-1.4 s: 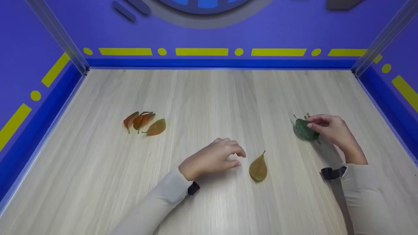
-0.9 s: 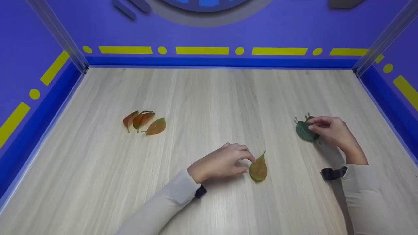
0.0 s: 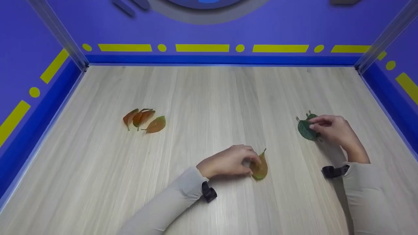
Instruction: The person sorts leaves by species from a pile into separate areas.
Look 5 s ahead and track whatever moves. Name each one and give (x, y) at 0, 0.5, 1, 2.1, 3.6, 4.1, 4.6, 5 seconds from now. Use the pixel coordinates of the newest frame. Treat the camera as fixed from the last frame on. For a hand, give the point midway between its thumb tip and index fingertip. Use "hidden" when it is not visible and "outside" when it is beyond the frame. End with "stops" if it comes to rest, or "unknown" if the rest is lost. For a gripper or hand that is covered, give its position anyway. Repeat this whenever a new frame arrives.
orange leaf with green tip: (259, 167) (260, 167) (260, 166) (262, 165) (263, 161) (258, 154) (251, 146) (243, 141)
left hand: (257, 171) (257, 172) (258, 174) (260, 173) (259, 162) (255, 156) (248, 148) (242, 143)

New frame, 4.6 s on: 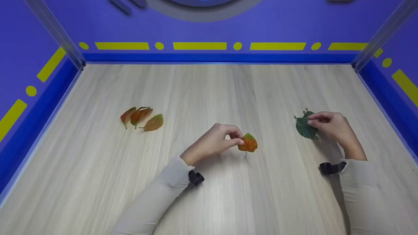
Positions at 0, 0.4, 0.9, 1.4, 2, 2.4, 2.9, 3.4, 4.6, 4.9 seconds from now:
orange leaf with green tip: (248, 143) (240, 138) (233, 133) (222, 126) (207, 119) (199, 117) (189, 115) (178, 114) (156, 119) (154, 120)
left hand: (245, 145) (239, 140) (232, 134) (220, 127) (204, 118) (196, 116) (187, 113) (176, 111) (156, 113) (153, 113)
right hand: (310, 123) (309, 122) (307, 121) (301, 119) (287, 122) (280, 125) (270, 131) (264, 135) (254, 144) (254, 146)

